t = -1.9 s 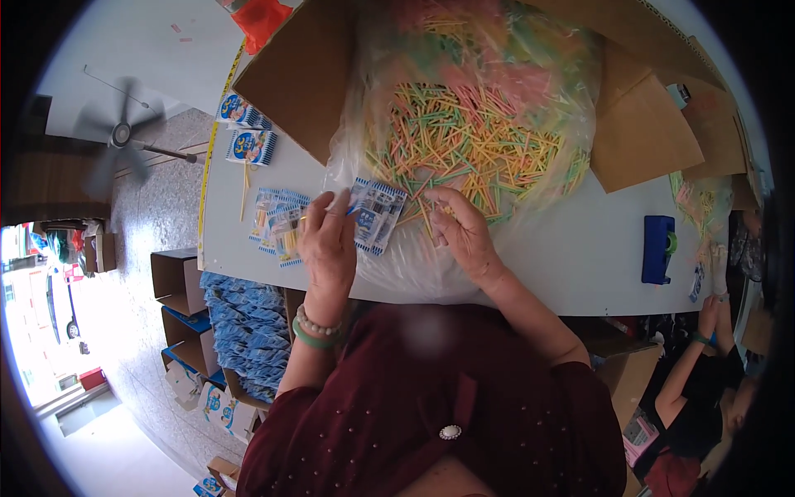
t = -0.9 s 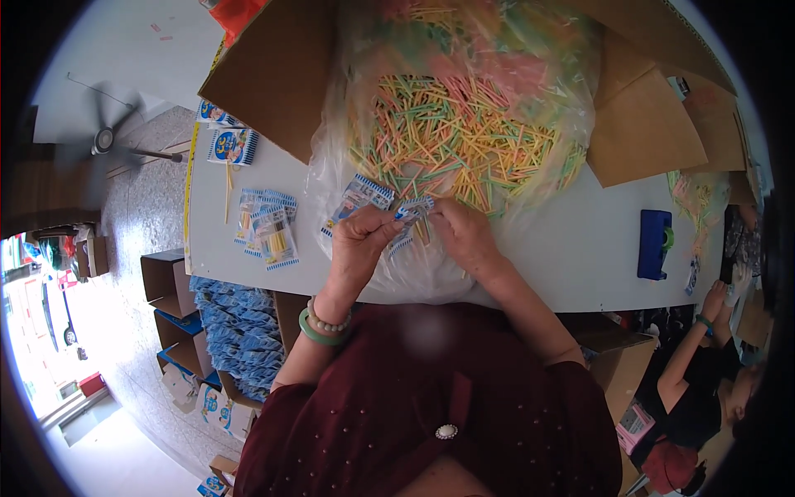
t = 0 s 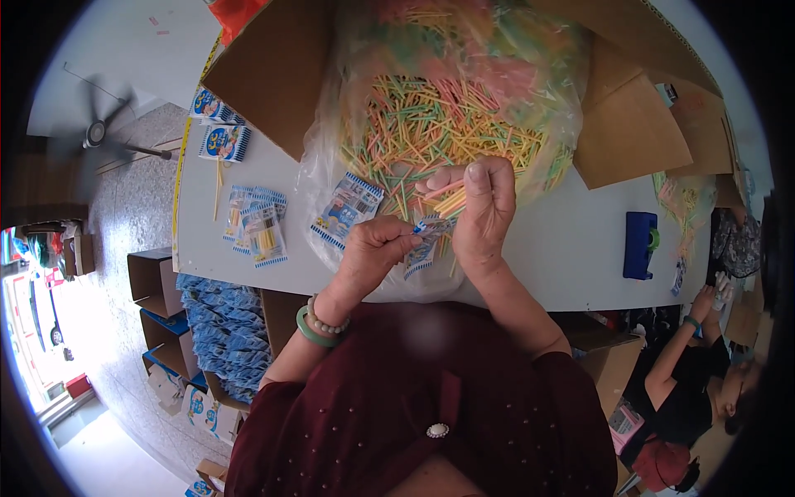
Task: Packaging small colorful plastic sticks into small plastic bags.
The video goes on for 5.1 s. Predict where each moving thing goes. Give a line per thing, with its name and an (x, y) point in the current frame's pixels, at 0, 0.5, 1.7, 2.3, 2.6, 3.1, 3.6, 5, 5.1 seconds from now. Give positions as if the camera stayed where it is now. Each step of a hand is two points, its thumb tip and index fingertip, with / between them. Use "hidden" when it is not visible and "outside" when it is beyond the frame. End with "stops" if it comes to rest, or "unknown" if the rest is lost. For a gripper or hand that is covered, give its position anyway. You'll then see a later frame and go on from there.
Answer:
small clear bag with blue striped edges: (424, 245) (423, 248) (399, 233) (372, 232) (272, 230) stops
bunch of colorful plastic sticks: (448, 199) (441, 213) (398, 241) hidden hidden hidden (274, 233) stops
left hand: (417, 241)/(414, 244) (415, 236)/(414, 240) (400, 237)/(405, 219) (363, 234)/(362, 233) (259, 215)/(255, 210) (314, 225)/(312, 213) (414, 266)/(417, 255) (424, 279)/(441, 265) (424, 279)/(442, 269)
right hand: (476, 165)/(468, 172) (463, 187)/(467, 192) (425, 233)/(420, 216) (397, 250)/(398, 245) (395, 256)/(393, 250) (464, 211)/(470, 176) (470, 209)/(466, 183) (447, 191)/(430, 171) (446, 191)/(428, 171)

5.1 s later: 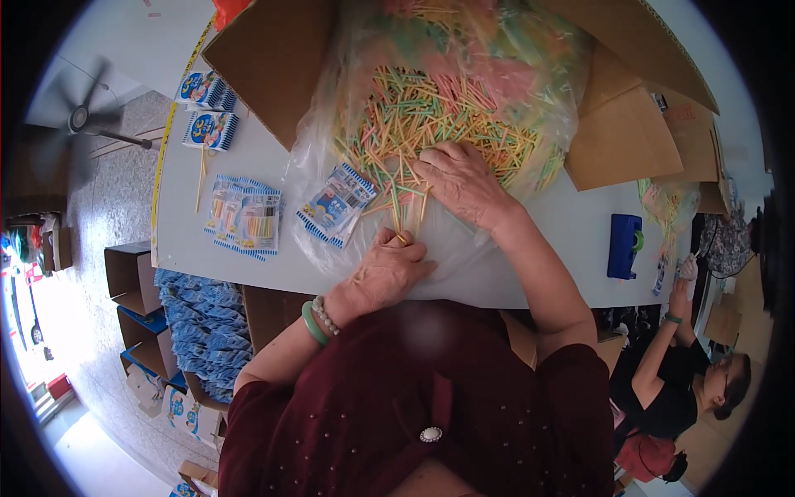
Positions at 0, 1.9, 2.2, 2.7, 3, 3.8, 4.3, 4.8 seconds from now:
bunch of colorful plastic sticks: hidden hidden hidden hidden hidden (438, 171) (444, 183) (463, 189)
left hand: (412, 276)/(431, 265) (424, 283)/(433, 256) (425, 282)/(434, 254) (425, 283)/(432, 258) (425, 281)/(432, 258) (423, 271)/(428, 252) (421, 279)/(416, 255) (418, 277)/(412, 253)
right hand: (437, 186)/(420, 166) (445, 179)/(428, 161) (418, 187)/(399, 147) (425, 186)/(410, 171) (423, 162)/(414, 152) (434, 165)/(444, 130) (437, 173)/(444, 162) (479, 166)/(482, 160)

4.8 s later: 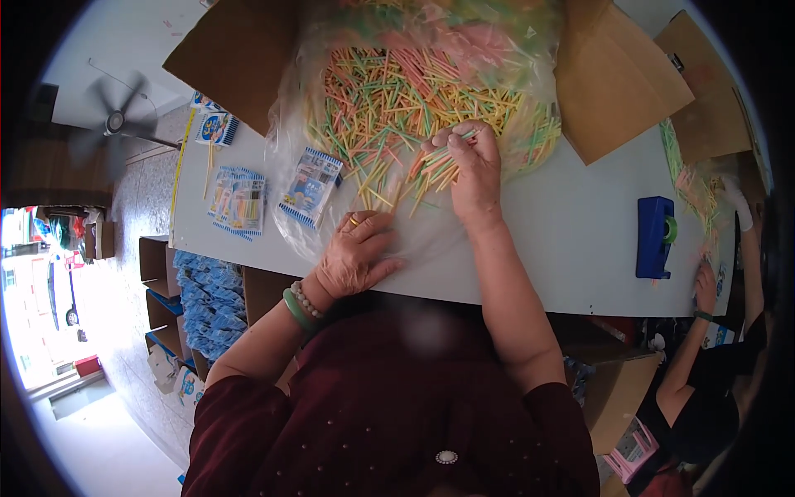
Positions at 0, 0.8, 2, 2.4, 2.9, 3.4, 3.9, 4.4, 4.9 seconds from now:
small clear bag with blue striped edges: hidden (304, 193) (320, 183) (315, 186) (324, 189) (304, 188) (374, 217) (364, 221) (347, 229)
bunch of colorful plastic sticks: (437, 165) (398, 195) (388, 213) (387, 207) hidden hidden hidden hidden hidden
left hand: (399, 265)/(392, 239) (380, 225)/(378, 208) (317, 172)/(307, 172) (297, 171)/(293, 170) (323, 176)/(305, 183) (292, 162)/(283, 160) (382, 217)/(378, 221) (374, 217)/(365, 227) (358, 213)/(361, 207)
right hand: (452, 138)/(456, 132) (389, 200)/(392, 187) (383, 217)/(383, 208) (394, 211)/(386, 205) (391, 212)/(383, 206) (390, 214)/(381, 204) (389, 204)/(390, 198) (382, 209)/(388, 211) (398, 231)/(394, 218)

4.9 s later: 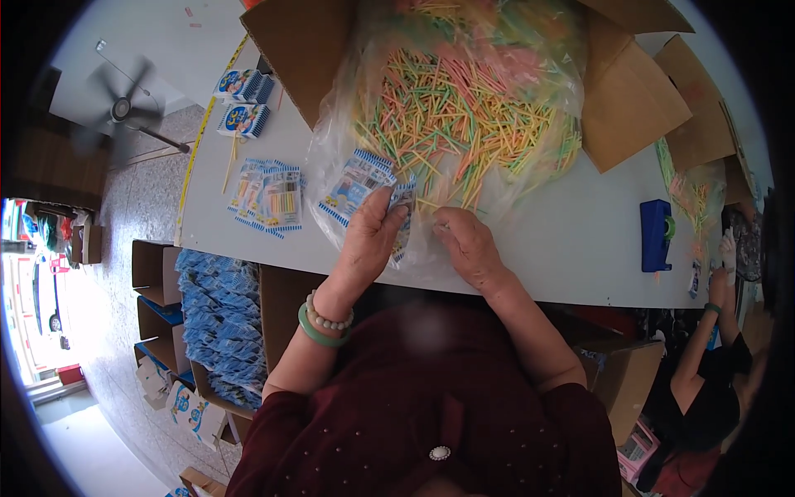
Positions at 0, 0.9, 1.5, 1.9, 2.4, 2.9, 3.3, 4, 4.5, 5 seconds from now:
small clear bag with blue striped edges: (401, 224) (432, 236) (427, 233) (427, 232) (435, 174) (426, 186) (422, 203) (281, 201) (273, 194) (279, 204)
bunch of colorful plastic sticks: hidden (457, 198) (451, 202) (441, 211) (435, 179) (425, 197) hidden hidden hidden (279, 208)
left hand: (407, 210)/(409, 204) (441, 240)/(442, 231) (433, 234)/(433, 222) (435, 233)/(438, 218) (420, 165)/(436, 162) (424, 186)/(427, 173) (421, 199)/(418, 194) (294, 193)/(278, 171) (296, 201)/(265, 178) (353, 176)/(335, 185)
right hand: (440, 230)/(439, 217) (479, 169)/(471, 171) (475, 168)/(465, 180) (438, 188)/(432, 197) (459, 189)/(456, 160) (441, 194)/(449, 195) (424, 217)/(416, 201) (410, 227)/(406, 223) (411, 229)/(408, 223) (464, 205)/(460, 200)

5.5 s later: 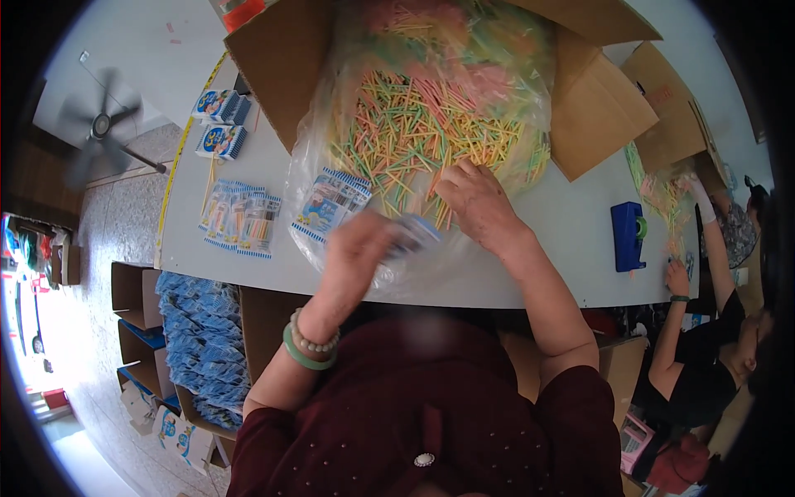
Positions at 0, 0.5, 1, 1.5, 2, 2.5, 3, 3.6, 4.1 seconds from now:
small clear bag with blue striped edges: (407, 237) (440, 279) (443, 277) (446, 278) (445, 276) (442, 278) (458, 206) (461, 204) (454, 203)
left hand: (393, 238)/(398, 235) (442, 276)/(434, 269) (442, 275)/(444, 263) (443, 276)/(439, 272) (444, 274)/(442, 267) (442, 275)/(435, 270) (447, 201)/(449, 192) (444, 201)/(456, 187) (437, 201)/(442, 183)
right hand: (458, 202)/(447, 195) (449, 187)/(437, 174) (432, 164)/(424, 154) (452, 140)/(450, 128) (416, 158)/(413, 152) (449, 144)/(443, 143) (413, 206)/(414, 192) (408, 208)/(412, 187) (430, 203)/(428, 186)

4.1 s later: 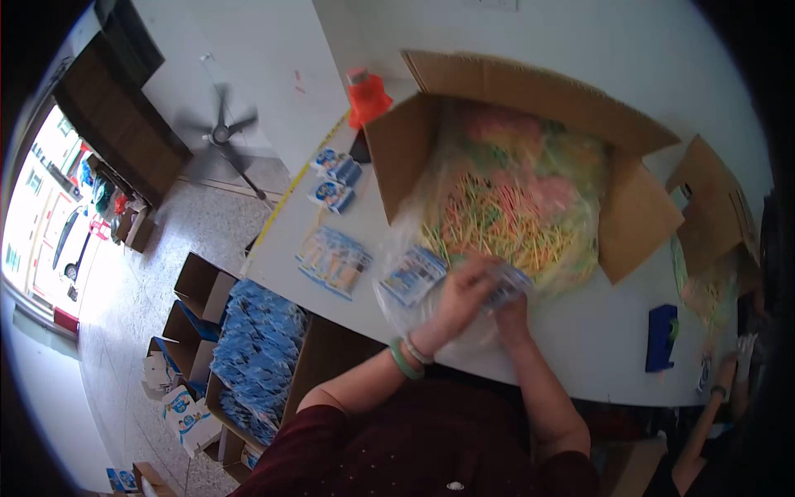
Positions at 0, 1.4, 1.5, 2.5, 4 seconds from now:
small clear bag with blue striped edges: (506, 286) (458, 295) (459, 295) (469, 310) (469, 290)
bunch of colorful plastic sticks: hidden (499, 292) (502, 289) (485, 286) (466, 297)
left hand: (493, 283)/(500, 270) (455, 290)/(447, 296) (455, 292)/(446, 298) (470, 308)/(465, 311) (461, 296)/(466, 289)
right hand: (488, 286)/(489, 271) (501, 285)/(502, 285) (506, 280)/(507, 280) (501, 267)/(497, 273) (485, 292)/(489, 293)

